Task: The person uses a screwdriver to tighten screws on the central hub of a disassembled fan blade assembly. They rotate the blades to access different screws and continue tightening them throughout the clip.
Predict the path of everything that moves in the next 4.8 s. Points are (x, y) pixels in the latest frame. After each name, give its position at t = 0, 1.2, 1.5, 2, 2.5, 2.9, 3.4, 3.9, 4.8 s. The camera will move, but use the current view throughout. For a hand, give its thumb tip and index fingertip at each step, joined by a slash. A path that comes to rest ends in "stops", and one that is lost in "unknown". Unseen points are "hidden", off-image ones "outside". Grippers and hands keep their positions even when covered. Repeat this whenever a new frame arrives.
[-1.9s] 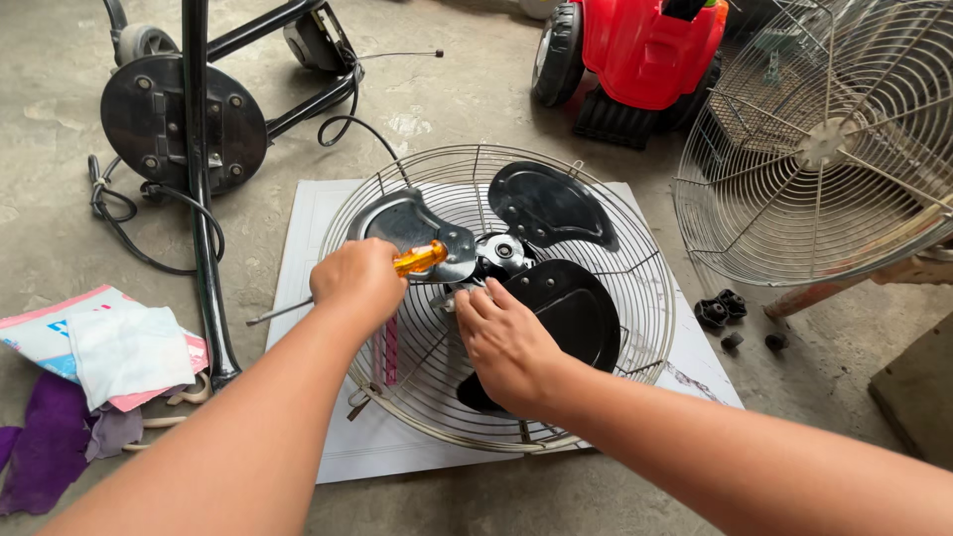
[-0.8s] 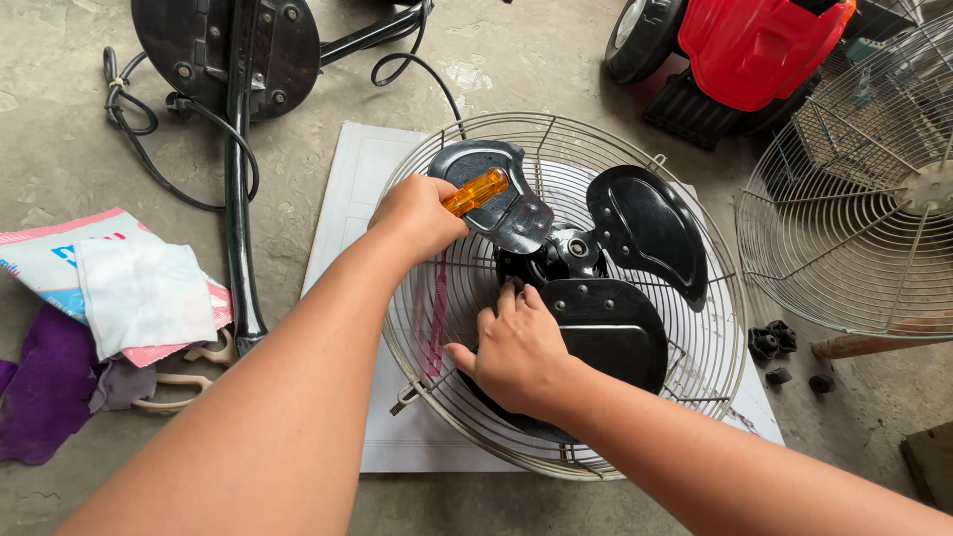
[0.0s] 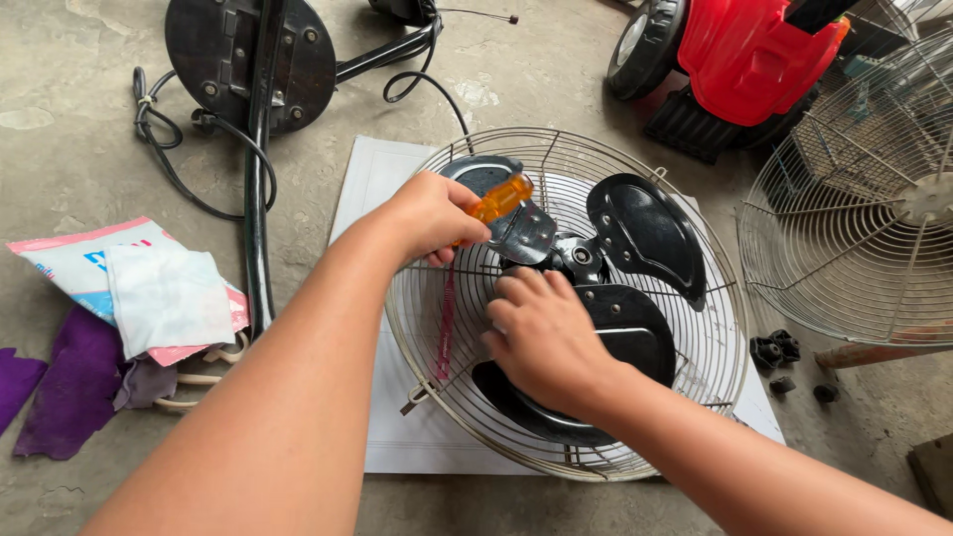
small dirty gray rag: hidden (519, 295) (511, 290) stops
left hand: (488, 237)/(488, 220) (453, 268)/(500, 241) (457, 271)/(494, 246) (454, 278)/(495, 246) stops
right hand: (486, 341)/(494, 319) (584, 320)/(572, 306) (562, 329)/(557, 322) (562, 342)/(555, 323) (557, 346)/(554, 316) (543, 351)/(538, 330) (540, 352)/(537, 318) (554, 362)/(546, 327) (548, 353)/(547, 331)

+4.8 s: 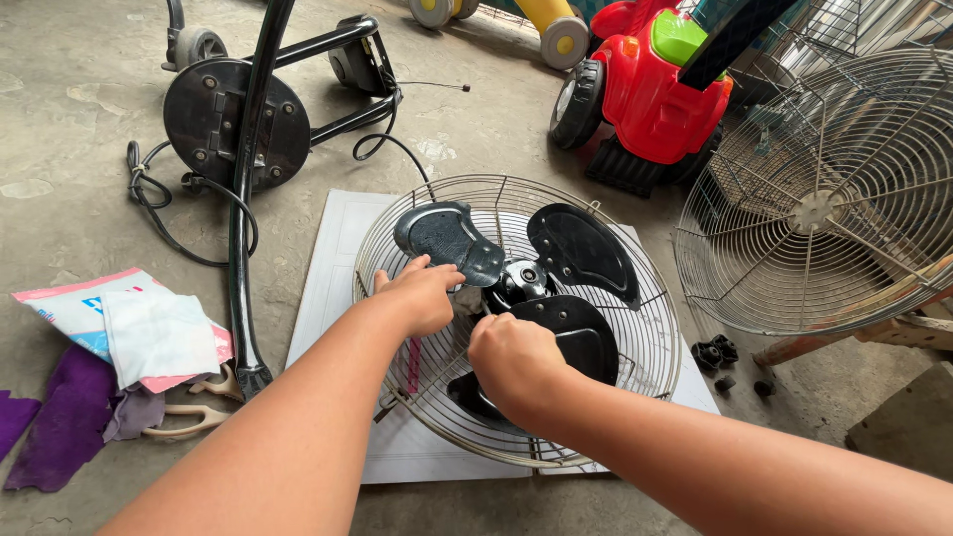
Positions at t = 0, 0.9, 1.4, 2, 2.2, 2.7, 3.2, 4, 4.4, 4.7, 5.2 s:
orange-handled screwdriver: hidden (510, 342) (550, 365) (557, 351) (540, 346) (552, 344) (554, 350) (569, 352) stops
small dirty gray rag: (466, 305) (482, 328) (509, 341) (511, 356) stops
left hand: (426, 305)/(459, 278) (450, 317)/(474, 312) (449, 322)/(476, 312) (453, 324)/(477, 311) (452, 326)/(479, 313) (452, 335)/(482, 312) (449, 338)/(480, 314) (458, 364)/(478, 314) stops
right hand: (505, 364)/(504, 344) (536, 382)/(516, 345) (588, 407)/(568, 387) (587, 377)/(559, 364) (565, 377)/(545, 358) (590, 376)/(558, 356) (575, 380)/(563, 353) (600, 382)/(570, 354) stops

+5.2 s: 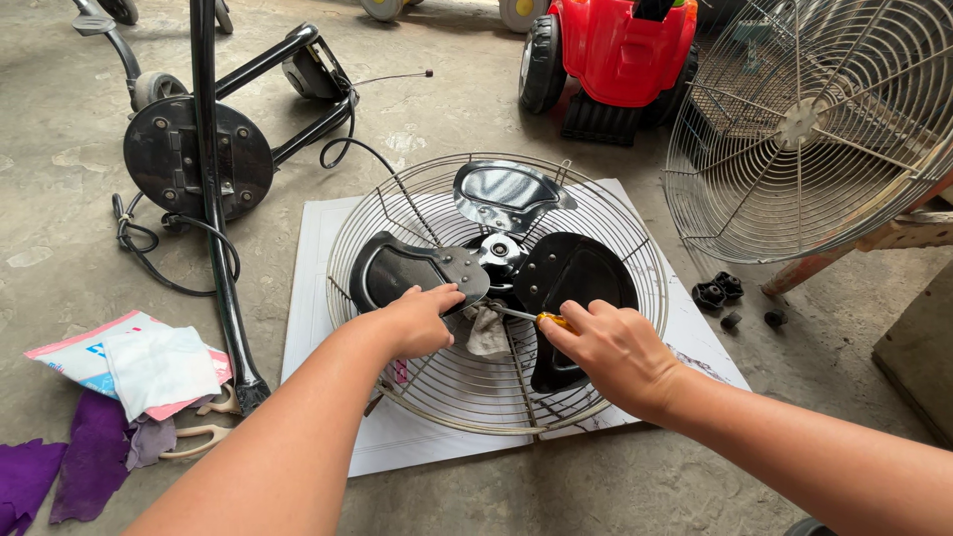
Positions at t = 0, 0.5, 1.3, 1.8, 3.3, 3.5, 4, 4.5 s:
orange-handled screwdriver: (545, 319) (511, 307) (550, 311) (565, 316) (554, 314) (550, 316) (543, 318) (535, 317)
small dirty gray rag: (487, 332) (475, 329) (485, 335) (502, 330) (509, 336) (496, 342) (486, 342) (484, 340)
left hand: (449, 341)/(461, 295) (448, 342)/(461, 296) (463, 347)/(472, 299) (465, 352)/(473, 300) (460, 352)/(472, 300) (459, 349)/(473, 299) stops
right hand: (586, 339)/(546, 317) (540, 328)/(509, 305) (588, 335)/(547, 308) (602, 341)/(565, 313) (580, 333)/(555, 317) (579, 334)/(550, 316) (580, 341)/(543, 317) (572, 337)/(537, 310)

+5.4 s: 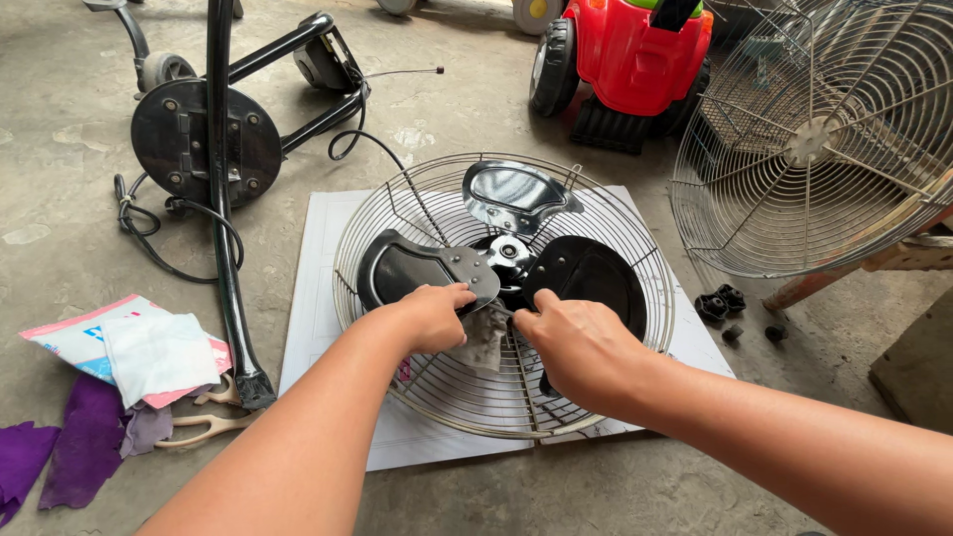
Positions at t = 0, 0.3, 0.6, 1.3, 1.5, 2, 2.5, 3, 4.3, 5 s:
orange-handled screwdriver: (511, 316) (521, 321) (519, 319) (554, 315) (556, 316) (560, 317) (554, 320) (579, 309) (584, 277) (592, 267)
small dirty gray rag: (482, 339) (482, 341) (484, 342) (494, 345) (494, 346) (503, 334) (516, 331) hidden hidden hidden
left hand: (459, 341)/(472, 296) (459, 340)/(470, 296) (460, 343)/(471, 295) (473, 355)/(478, 301) (475, 357)/(479, 302) (476, 356)/(478, 304) (489, 363)/(495, 310) (525, 381)/(535, 321) (545, 377)/(549, 331) (546, 376)/(548, 332)
right hand: (561, 347)/(534, 329) (570, 352)/(542, 330) (566, 349)/(542, 332) (590, 329)/(552, 313) (592, 327)/(551, 311) (601, 330)/(560, 314) (595, 341)/(567, 329) (615, 322)/(578, 308) (596, 283)/(590, 273) (603, 257)/(593, 261)

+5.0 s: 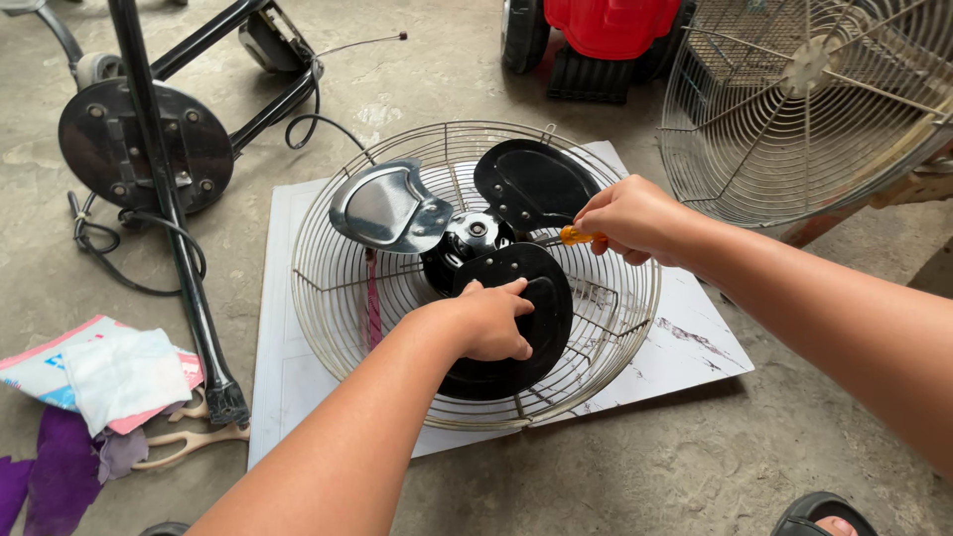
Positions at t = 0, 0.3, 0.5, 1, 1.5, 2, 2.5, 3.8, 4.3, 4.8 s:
orange-handled screwdriver: (572, 235) (559, 247) (561, 244) (552, 232) (558, 238) (570, 245) (568, 256) (585, 279) (556, 268) (567, 280)
left hand: (527, 358)/(531, 309) (527, 356)/(531, 309) (529, 357)/(533, 308) (526, 355)/(530, 308) (526, 355)/(530, 309) (525, 337)/(529, 302) (522, 341)/(528, 305) (510, 350)/(517, 310) stops
right hand: (582, 223)/(573, 228) (574, 238)/(567, 241) (572, 230)/(567, 237) (563, 220)/(558, 229) (567, 223)/(564, 233) (584, 230)/(578, 240) (586, 243)/(577, 254) (605, 269)/(592, 272) (552, 281)/(550, 263) (569, 294)/(564, 276)

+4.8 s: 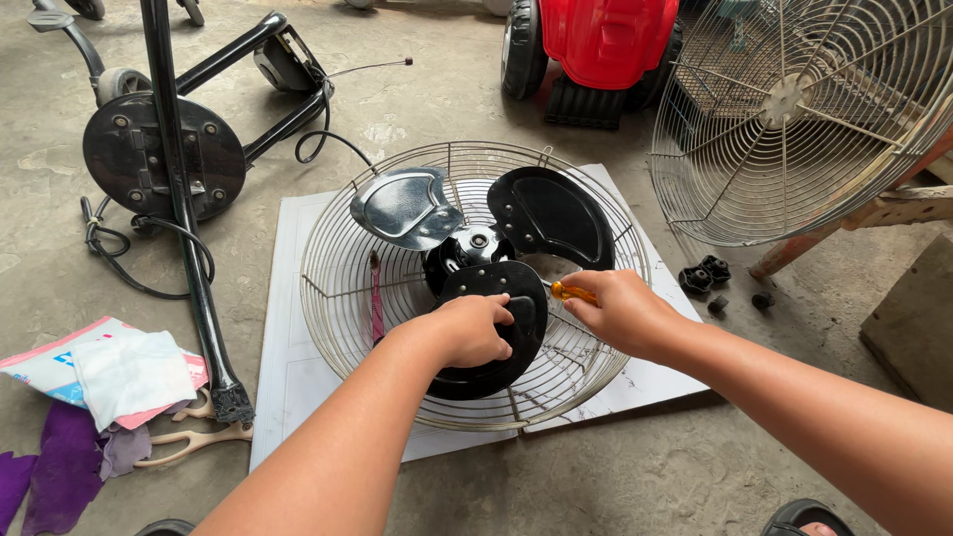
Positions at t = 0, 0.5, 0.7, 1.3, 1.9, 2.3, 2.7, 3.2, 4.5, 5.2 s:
orange-handled screwdriver: (563, 290) (568, 317) (596, 286) (570, 293) (563, 286) (566, 272) (547, 254) (570, 258) stops
small dirty gray rag: (551, 283) (551, 284) (550, 284) (552, 277) (547, 270) (539, 258) (540, 252) (542, 245) (539, 236) (511, 247)
left hand: (503, 354)/(509, 320) (496, 352)/(503, 319) (495, 354)/(502, 321) (505, 356)/(512, 314) (509, 358)/(516, 316) (515, 359)/(521, 318) (515, 362)/(525, 318) (521, 360)/(532, 312) (527, 360)/(539, 311) (525, 361)/(534, 318)
right hand: (565, 303)/(560, 287) (586, 329)/(571, 314) (614, 286)/(594, 273) (579, 303)/(577, 288) (570, 297)/(568, 285) (584, 267)/(572, 270) (562, 251)/(553, 250) (582, 266)/(573, 254) (585, 249)/(573, 242) (585, 267)/(563, 246)

